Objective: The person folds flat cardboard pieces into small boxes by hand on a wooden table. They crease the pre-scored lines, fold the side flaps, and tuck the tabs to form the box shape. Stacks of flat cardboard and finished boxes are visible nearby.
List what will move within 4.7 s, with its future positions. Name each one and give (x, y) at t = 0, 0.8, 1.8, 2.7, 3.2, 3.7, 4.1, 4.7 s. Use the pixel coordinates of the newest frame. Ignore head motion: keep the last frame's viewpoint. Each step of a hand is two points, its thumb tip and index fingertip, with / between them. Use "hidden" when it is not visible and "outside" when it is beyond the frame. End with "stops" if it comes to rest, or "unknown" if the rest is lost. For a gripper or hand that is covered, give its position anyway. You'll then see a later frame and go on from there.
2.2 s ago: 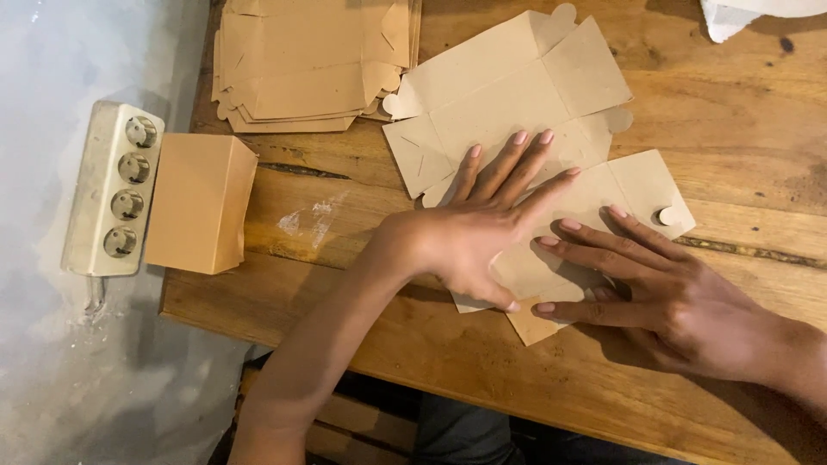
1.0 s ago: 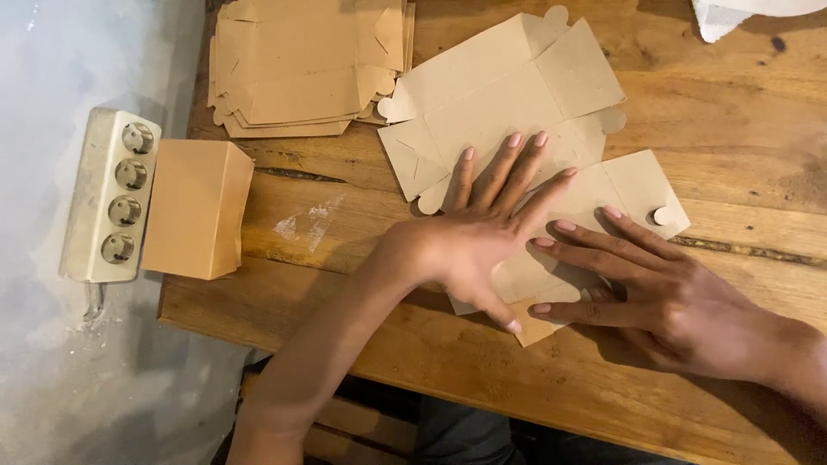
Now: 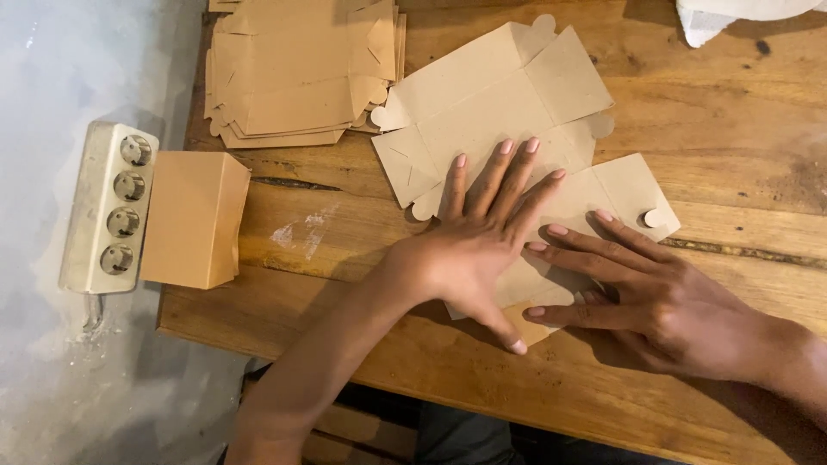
die-cut cardboard box blank: (513, 182) (514, 184) (515, 188) (549, 222) (533, 204) (545, 217) (568, 239) (559, 230)
left hand: (519, 357)/(556, 168) (504, 319)/(561, 168) (515, 323)/(561, 173) (517, 360)/(489, 354) (504, 324)/(482, 325) (551, 358)/(524, 350) (605, 432)/(531, 334) (642, 448)/(593, 346)
right hand: (570, 332)/(527, 313) (576, 330)/(529, 314) (622, 294)/(575, 249) (692, 270)/(687, 264) (642, 251)/(680, 249) (632, 288)/(658, 278) (606, 362)/(614, 321) (607, 377)/(626, 355)

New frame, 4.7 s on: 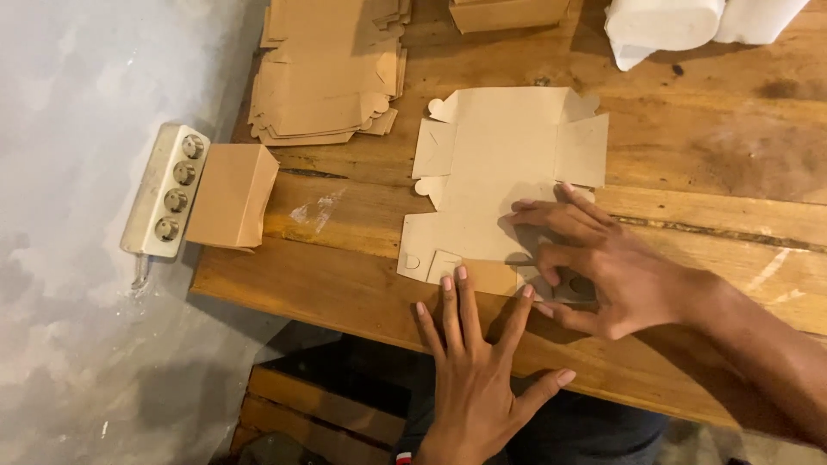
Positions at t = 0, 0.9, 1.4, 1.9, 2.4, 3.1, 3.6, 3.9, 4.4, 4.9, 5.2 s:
die-cut cardboard box blank: (504, 194) (502, 190) (500, 190) (501, 191) (501, 192) (501, 191) (500, 191) (499, 190) (495, 190) (496, 192) (524, 201)
left hand: (571, 371)/(529, 283) (570, 365)/(531, 281) (567, 363)/(528, 281) (568, 366)/(528, 282) (567, 362)/(528, 282) (566, 362)/(527, 281) (566, 362)/(528, 281) (563, 362)/(526, 281) (563, 362)/(523, 283) (560, 363)/(521, 282) (569, 401)/(523, 327)
right hand: (541, 309)/(556, 292) (548, 268)/(556, 251) (540, 290)/(555, 254) (536, 295)/(542, 240) (538, 270)/(546, 239) (536, 297)/(537, 240) (541, 270)/(548, 241) (543, 306)/(534, 232) (537, 268)/(544, 238) (536, 294)/(537, 245) (548, 289)/(487, 268)

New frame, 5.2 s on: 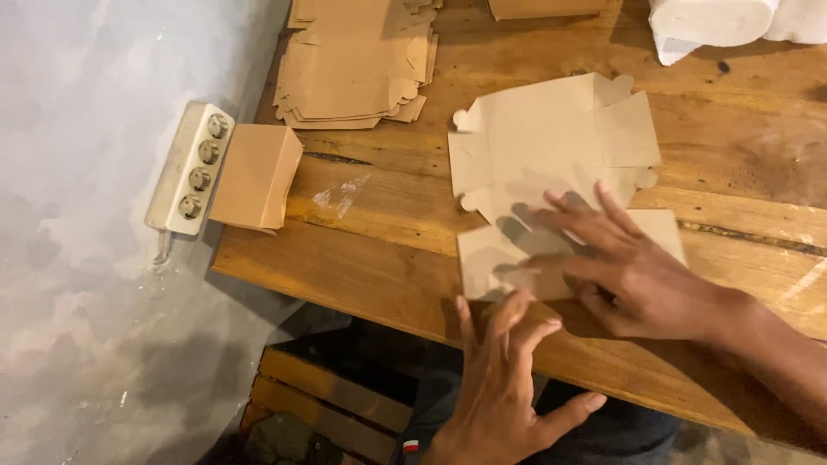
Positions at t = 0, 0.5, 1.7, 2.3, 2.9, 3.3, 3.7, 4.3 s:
die-cut cardboard box blank: (558, 194) (561, 199) (561, 196) (560, 198) (560, 198) (560, 204) (561, 203) (579, 215)
left hand: (599, 399)/(553, 322) (518, 308)/(511, 263) (513, 294)/(511, 269) (511, 282)/(509, 269) (514, 307)/(515, 273) (511, 292)/(514, 272) (549, 318)/(519, 274) (508, 319)/(541, 337)
right hand: (577, 285)/(518, 260) (584, 282)/(522, 281) (583, 280)/(525, 285) (587, 280)/(526, 288) (586, 283)/(526, 290) (636, 236)/(596, 231) (649, 289)/(642, 257) (708, 287)/(632, 269)

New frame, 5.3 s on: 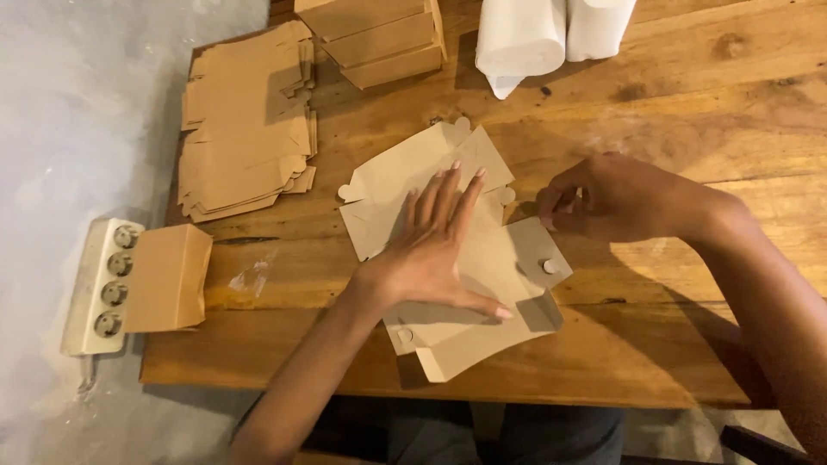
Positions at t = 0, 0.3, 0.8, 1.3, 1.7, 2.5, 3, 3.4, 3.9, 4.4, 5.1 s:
die-cut cardboard box blank: (448, 248) (446, 246) (432, 241) stops
left hand: (504, 313)/(482, 178) (509, 318)/(488, 177) (486, 322)/(481, 175) (493, 290)/(479, 175) (487, 290)/(454, 160) (487, 269)/(454, 161) (487, 269)/(454, 160) (488, 274)/(454, 158) stops
right hand: (552, 223)/(540, 224) (554, 229)/(545, 229) (531, 230)/(514, 247) (510, 244)/(493, 243) (517, 301)/(474, 164) (490, 232)/(474, 160) (498, 263)/(470, 165) (512, 310)/(470, 168) (492, 241)/(471, 164) (493, 259)/(477, 161) (498, 277)/(470, 164)

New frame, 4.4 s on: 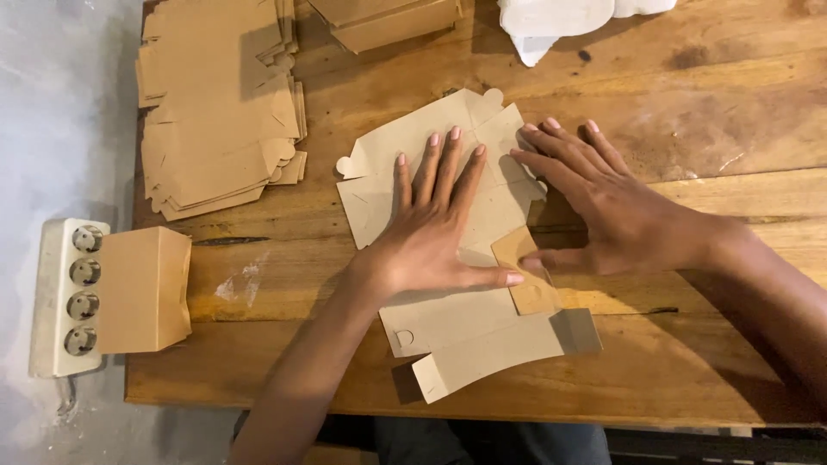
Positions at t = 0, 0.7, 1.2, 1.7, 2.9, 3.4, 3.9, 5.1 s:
left hand: (521, 282)/(480, 145) (521, 284)/(482, 144) (521, 284)/(480, 144) (523, 283)/(479, 144) (388, 366)/(391, 310) (417, 288)/(406, 256) (421, 317)/(410, 230) (412, 277)/(406, 222)
right hand: (529, 267)/(511, 150) (536, 289)/(503, 154) (522, 230)/(510, 154) (533, 282)/(502, 154) (514, 252)/(475, 238) (531, 286)/(449, 305) (499, 320)/(446, 299) (482, 340)/(438, 332)

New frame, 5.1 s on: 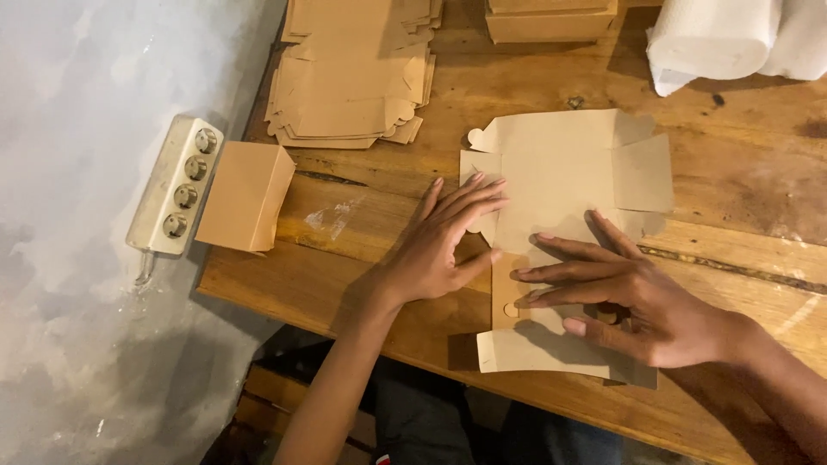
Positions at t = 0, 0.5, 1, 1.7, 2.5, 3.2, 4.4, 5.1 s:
die-cut cardboard box blank: (561, 243) (560, 240) (559, 242) (562, 244) (564, 246) (591, 238) (567, 317) (572, 286)
left hand: (501, 254)/(510, 203) (501, 331)/(515, 208) (502, 277)/(513, 209) (505, 301)/(516, 217) (506, 273)/(530, 238) (486, 291)/(483, 258) (590, 237)/(580, 214) (603, 250)/(588, 216)
right hand: (563, 324)/(522, 306) (563, 329)/(524, 307) (562, 331)/(523, 307) (564, 329)/(526, 310) (639, 292)/(604, 248) (731, 260)/(710, 246) (677, 260)/(657, 272) (649, 240)/(628, 212)

